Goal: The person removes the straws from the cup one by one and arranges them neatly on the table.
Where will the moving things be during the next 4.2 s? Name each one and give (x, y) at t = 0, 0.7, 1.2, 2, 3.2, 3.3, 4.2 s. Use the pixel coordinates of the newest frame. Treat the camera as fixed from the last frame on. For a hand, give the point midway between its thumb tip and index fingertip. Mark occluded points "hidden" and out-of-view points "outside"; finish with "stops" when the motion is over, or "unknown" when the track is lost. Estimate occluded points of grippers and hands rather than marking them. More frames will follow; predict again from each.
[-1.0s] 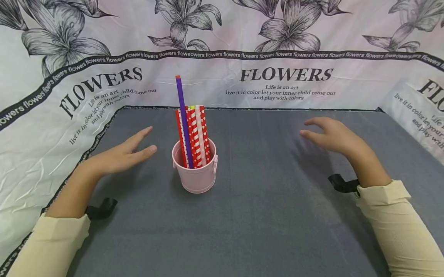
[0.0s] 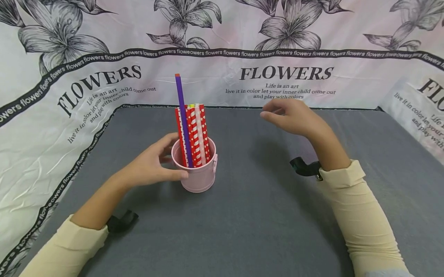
red straw with white dots: (206, 133) (206, 133) (206, 133) (208, 135) (207, 130) (208, 127) (229, 92)
right hand: (265, 114) (223, 116) (210, 130) (211, 135) (208, 143) (210, 139) (228, 87)

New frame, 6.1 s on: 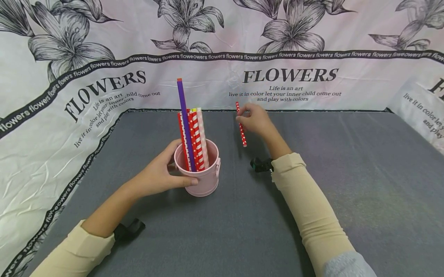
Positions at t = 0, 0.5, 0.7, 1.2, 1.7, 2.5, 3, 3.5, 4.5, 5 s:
red straw with white dots: (241, 124) (240, 129) (239, 130) stops
right hand: (241, 118) (240, 125) (240, 127) (238, 130) (238, 130) (214, 123) (202, 134) (206, 142) (208, 163) (209, 147)

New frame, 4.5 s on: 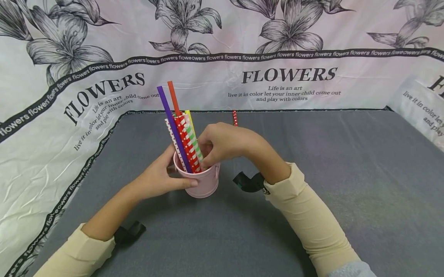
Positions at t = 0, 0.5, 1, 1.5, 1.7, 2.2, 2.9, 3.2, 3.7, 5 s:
green and white striped straw: (195, 144) (203, 137) (205, 114) (216, 84) (224, 79) (245, 80) (254, 105) (255, 113) (253, 126) (250, 132)
right hand: (207, 164) (208, 148) (209, 124) (217, 87) (226, 78) (246, 78) (255, 100) (256, 109) (254, 121) (253, 125)

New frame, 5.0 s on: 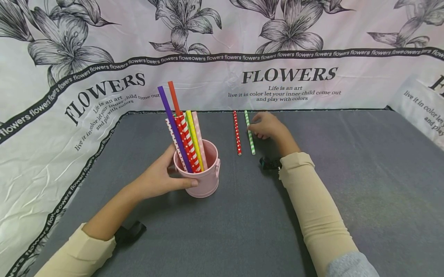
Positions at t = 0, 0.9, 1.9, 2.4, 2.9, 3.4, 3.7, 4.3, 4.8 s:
pale pink patterned straw: (201, 141) (201, 141) (203, 145) (202, 147) (195, 148) (195, 133) (203, 120) (229, 89) (260, 88)
right hand: (253, 125) (215, 120) (205, 142) (204, 155) (202, 165) (195, 139) (200, 121) (225, 83) (256, 79)

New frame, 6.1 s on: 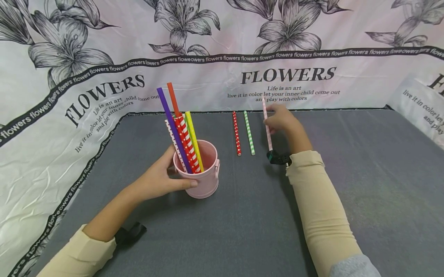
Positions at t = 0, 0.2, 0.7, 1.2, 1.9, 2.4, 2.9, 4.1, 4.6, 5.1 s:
yellow straw: (196, 142) (196, 142) (196, 142) (196, 142) (196, 142) (196, 142) (200, 141) (199, 128) (208, 101) (227, 93)
right hand: (268, 117) (267, 121) (265, 124) (264, 121) (224, 116) (196, 135) (201, 141) (200, 138) (206, 105) (226, 93)

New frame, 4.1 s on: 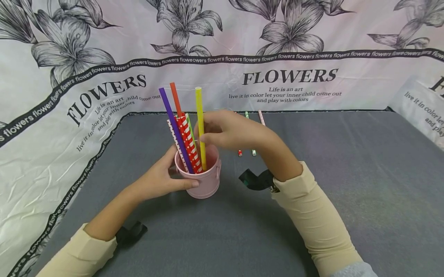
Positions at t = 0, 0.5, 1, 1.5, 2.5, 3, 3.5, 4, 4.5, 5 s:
yellow straw: (201, 129) (210, 101) (229, 94) (256, 88) (281, 101) (282, 116) (281, 125) (280, 130) stops
right hand: (202, 139) (208, 105) (229, 94) (256, 80) (282, 91) (282, 108) (281, 119) (279, 124) (281, 125) (282, 127)

